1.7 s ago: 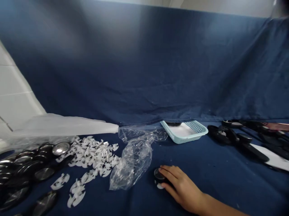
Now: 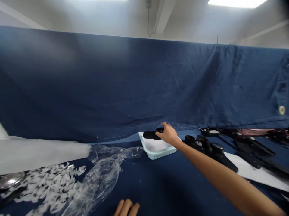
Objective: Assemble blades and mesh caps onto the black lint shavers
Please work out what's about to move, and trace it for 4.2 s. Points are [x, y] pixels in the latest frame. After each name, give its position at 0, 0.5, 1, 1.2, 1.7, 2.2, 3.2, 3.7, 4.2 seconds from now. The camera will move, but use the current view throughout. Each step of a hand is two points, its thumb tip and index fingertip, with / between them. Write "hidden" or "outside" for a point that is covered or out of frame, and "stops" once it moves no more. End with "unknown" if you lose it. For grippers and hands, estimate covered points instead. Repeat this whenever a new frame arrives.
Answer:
black lint shaver: [153, 134] outside outside outside outside outside outside stops
white plastic blade rotor: hidden hidden hidden hidden hidden [105, 185] outside outside outside
right hand: [159, 131]/[161, 127] outside/[192, 190] outside/[193, 189] [205, 214]/[194, 188] [204, 213]/[193, 191] outside/[193, 198] outside outside outside

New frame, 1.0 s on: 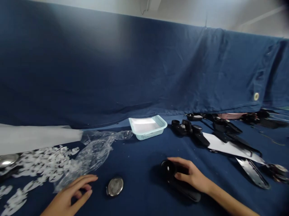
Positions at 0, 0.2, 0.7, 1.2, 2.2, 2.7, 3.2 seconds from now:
black lint shaver: [180, 182] [179, 183] [177, 183] [174, 188] [169, 188] stops
white plastic blade rotor: hidden hidden hidden [93, 159] [150, 185] [149, 189] [148, 193]
right hand: [176, 175]/[168, 158] [174, 173]/[169, 158] [174, 173]/[168, 160] [173, 179]/[167, 164] [161, 185]/[156, 174] [156, 190]/[152, 188] [156, 197]/[149, 193]

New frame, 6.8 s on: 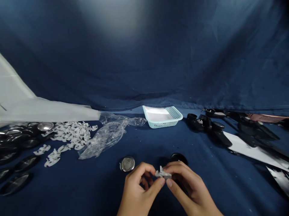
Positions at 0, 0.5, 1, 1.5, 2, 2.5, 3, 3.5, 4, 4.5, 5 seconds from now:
round metal mesh cap: [128, 164] [129, 165] [127, 158] [120, 155] [119, 151] [118, 148] stops
white plastic blade rotor: [163, 174] [161, 181] [154, 181] [169, 176] [177, 155] [180, 157] [182, 155] [183, 155] [179, 156] [178, 159] [177, 159]
left hand: [162, 177]/[158, 180] [139, 172]/[140, 155] [131, 161]/[134, 147] [123, 155]/[129, 143] [125, 160]/[133, 148] [158, 167]/[165, 160] [180, 173]/[174, 148] [178, 170]/[175, 150] [177, 170]/[174, 149] [178, 170]/[171, 148] [178, 171]/[171, 149]
right hand: [169, 180]/[164, 177] [165, 181]/[159, 179] [159, 177]/[152, 175] [169, 171]/[165, 165] [179, 148]/[179, 152] [181, 151]/[181, 157] [184, 149]/[183, 155] [185, 149]/[183, 155] [184, 153]/[182, 156] [182, 158]/[177, 158] [181, 156]/[180, 160]

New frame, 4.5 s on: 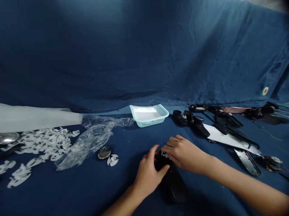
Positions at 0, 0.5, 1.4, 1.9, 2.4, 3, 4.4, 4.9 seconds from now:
black lint shaver: [173, 179] [171, 180] [172, 180] [171, 181] [168, 183] hidden [172, 181] [172, 182]
round metal mesh cap: [104, 152] [104, 152] [104, 152] [104, 152] [104, 152] [102, 155] [174, 141] [173, 141]
left hand: [166, 166]/[159, 146] [165, 166]/[158, 146] [164, 166]/[159, 148] [164, 166]/[158, 148] [165, 168]/[162, 153] unknown
right hand: [169, 153]/[164, 154] [167, 152]/[167, 156] [167, 153]/[164, 155] [165, 153]/[165, 155] [146, 153]/[147, 152] [95, 165]/[100, 148] [175, 146]/[171, 134] [173, 145]/[170, 135]

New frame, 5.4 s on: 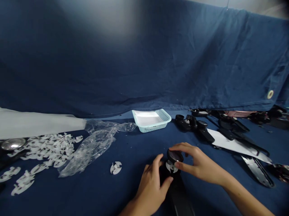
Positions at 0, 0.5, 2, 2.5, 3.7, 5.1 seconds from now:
black lint shaver: [177, 192] [177, 191] [179, 194] [181, 195] [178, 184] [188, 176]
round metal mesh cap: [175, 156] [174, 160] [193, 188] [191, 173] [169, 159] [174, 159]
left hand: [167, 179]/[164, 155] [168, 179]/[166, 159] [168, 182]/[164, 155] [169, 182]/[165, 155] [166, 171]/[169, 154] [175, 172]/[180, 154]
right hand: [176, 163]/[170, 152] [176, 168]/[168, 150] [193, 202]/[169, 167] [187, 183]/[169, 158] [177, 160]/[167, 150] [185, 160]/[178, 152]

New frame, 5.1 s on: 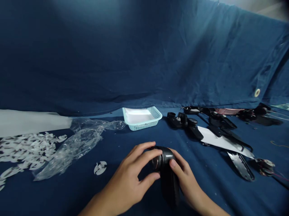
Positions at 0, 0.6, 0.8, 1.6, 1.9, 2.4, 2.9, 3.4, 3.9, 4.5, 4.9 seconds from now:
black lint shaver: [169, 176] [167, 168] [166, 169] [165, 167] [165, 167] [164, 163] [165, 166] [165, 167] [169, 187] [172, 195] [173, 212]
round metal mesh cap: [156, 159] [154, 157] [152, 160] [151, 160] [152, 161] [150, 158] [151, 162] [153, 159] [159, 168] [159, 182] [159, 184]
left hand: [157, 173]/[162, 154] [157, 168]/[153, 143] [153, 155]/[154, 147] [159, 167]/[153, 143] [157, 165]/[153, 145] [153, 156]/[152, 147] [156, 165]/[156, 154] [158, 160]/[156, 152] [174, 184]/[160, 153] [175, 206]/[169, 170] outside/[169, 178]
right hand: [168, 160]/[163, 151] [166, 167]/[167, 150] [164, 170]/[166, 151] [162, 170]/[165, 151] [162, 170]/[166, 151] [163, 169]/[165, 150] [162, 178]/[166, 150] [164, 167]/[164, 149] [167, 158]/[155, 169] [176, 179]/[159, 174] [156, 168]/[150, 212]

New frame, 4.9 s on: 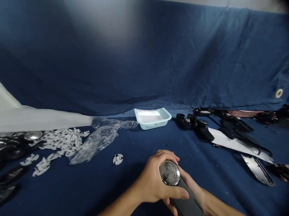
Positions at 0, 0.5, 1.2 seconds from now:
black lint shaver: [183, 196] [164, 167] [162, 172]
round metal mesh cap: [170, 173] [163, 146] [172, 151]
left hand: [189, 204]/[180, 166] [175, 182]/[159, 152] [150, 158]/[171, 166]
right hand: [167, 161]/[163, 196] [175, 149]/[168, 147] [176, 157]/[171, 144]

